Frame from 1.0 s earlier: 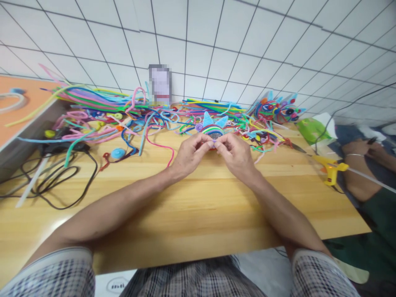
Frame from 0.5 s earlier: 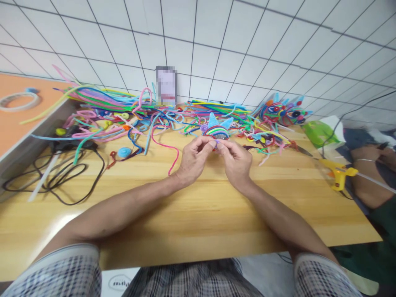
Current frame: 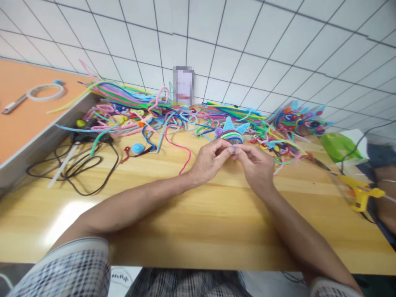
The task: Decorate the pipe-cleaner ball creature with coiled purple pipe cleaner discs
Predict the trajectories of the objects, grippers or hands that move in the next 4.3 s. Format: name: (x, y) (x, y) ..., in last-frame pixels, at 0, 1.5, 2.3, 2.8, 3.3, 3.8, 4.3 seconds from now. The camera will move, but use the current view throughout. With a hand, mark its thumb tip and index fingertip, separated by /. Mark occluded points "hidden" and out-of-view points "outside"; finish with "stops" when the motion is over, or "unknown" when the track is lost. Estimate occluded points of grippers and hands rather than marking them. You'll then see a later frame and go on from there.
coiled purple pipe cleaner disc: (234, 150) (220, 159) (230, 147) (258, 165) (251, 171) (237, 172) (237, 171)
left hand: (235, 149)/(232, 153) (221, 153)/(221, 160) (235, 147)/(229, 151) (271, 166)/(255, 167) (254, 170)/(247, 174) (242, 171)/(235, 174) (238, 168)/(236, 171)
right hand: (235, 149)/(231, 148) (221, 160)/(219, 153) (232, 151)/(227, 146) (263, 168)/(253, 157) (252, 169)/(246, 167) (236, 170)/(236, 169) (238, 169)/(234, 165)

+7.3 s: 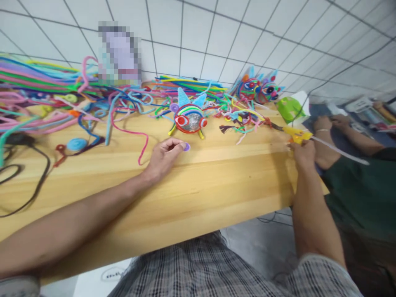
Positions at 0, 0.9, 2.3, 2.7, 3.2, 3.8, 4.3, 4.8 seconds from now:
yellow hot glue gun: (299, 134) (223, 137) stops
right hand: (290, 142)/(296, 142) (216, 147)/(220, 150) stops

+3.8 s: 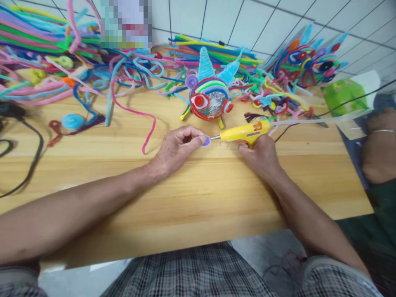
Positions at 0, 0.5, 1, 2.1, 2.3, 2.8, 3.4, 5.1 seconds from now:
coiled purple pipe cleaner disc: (206, 141) (205, 139) (207, 143) (207, 146) (210, 151) (210, 148) (206, 140) (206, 141)
yellow hot glue gun: (246, 132) (246, 133) (247, 132) (272, 115) (365, 105) (361, 126) (357, 147) (349, 146)
left hand: (207, 138)/(205, 142) (207, 137)/(204, 141) (208, 142)/(206, 146) (209, 145)/(206, 149) (212, 150)/(208, 154) (215, 148)/(209, 151) (206, 138)/(206, 142) (204, 139)/(206, 142)
right hand: (240, 144)/(239, 145) (240, 144)/(238, 146) (240, 143)/(240, 145) (258, 126)/(260, 130) (333, 119)/(332, 128) unknown

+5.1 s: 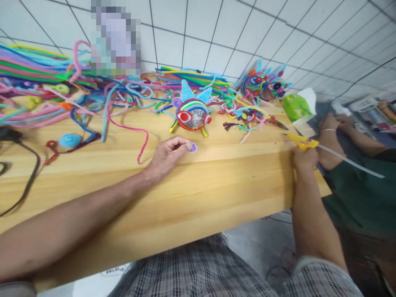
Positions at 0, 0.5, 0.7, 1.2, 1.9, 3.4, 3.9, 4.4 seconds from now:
yellow hot glue gun: (303, 143) (247, 126) (227, 135) (224, 138) (225, 137) (310, 141) (304, 145) (304, 145)
left hand: (191, 146)/(192, 149) (191, 144)/(191, 146) (193, 143)/(191, 146) (196, 144)/(193, 148) (196, 146)/(194, 149) (197, 152)/(196, 155) (195, 147)/(194, 149) (189, 143)/(189, 145)
right hand: (293, 147)/(295, 144) (232, 139)/(241, 137) (215, 145)/(220, 144) (214, 147)/(217, 145) (215, 146)/(218, 145) (303, 145)/(308, 143) (291, 152)/(295, 148) (191, 148)/(196, 148)

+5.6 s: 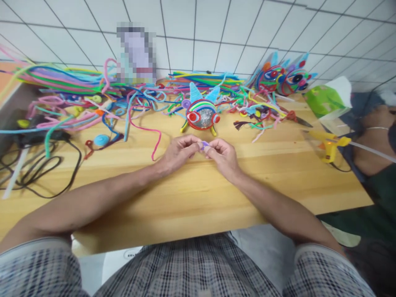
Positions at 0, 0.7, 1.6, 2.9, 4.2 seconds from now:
coiled purple pipe cleaner disc: (204, 146) (203, 140) (197, 141) (199, 150) (199, 152)
left hand: (204, 145)/(202, 148) (200, 138)/(200, 144) (194, 139)/(195, 143) (199, 149)/(198, 153) (200, 151)/(200, 153)
right hand: (201, 146)/(206, 151) (205, 142)/(209, 146) (209, 146)/(209, 145) (200, 148)/(201, 152) (200, 150)/(201, 158)

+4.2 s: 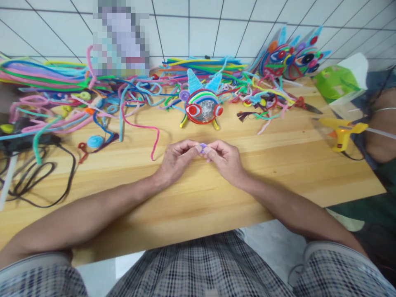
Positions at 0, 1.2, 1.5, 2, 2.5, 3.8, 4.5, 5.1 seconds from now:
coiled purple pipe cleaner disc: (203, 149) (205, 153) (206, 154) (206, 154) (206, 153) (202, 144) (198, 134) (199, 136)
left hand: (204, 148)/(204, 150) (203, 155)/(206, 156) (204, 156)/(211, 156) (203, 157)/(211, 156) (204, 156)/(208, 157) (200, 144)/(202, 147) (196, 135)/(198, 136) (199, 135)/(200, 136)
right hand: (203, 147)/(206, 155) (207, 153)/(206, 158) (207, 156)/(207, 159) (207, 156)/(207, 159) (207, 155)/(208, 160) (201, 145)/(203, 152) (212, 126)/(221, 110) (207, 121)/(216, 99)

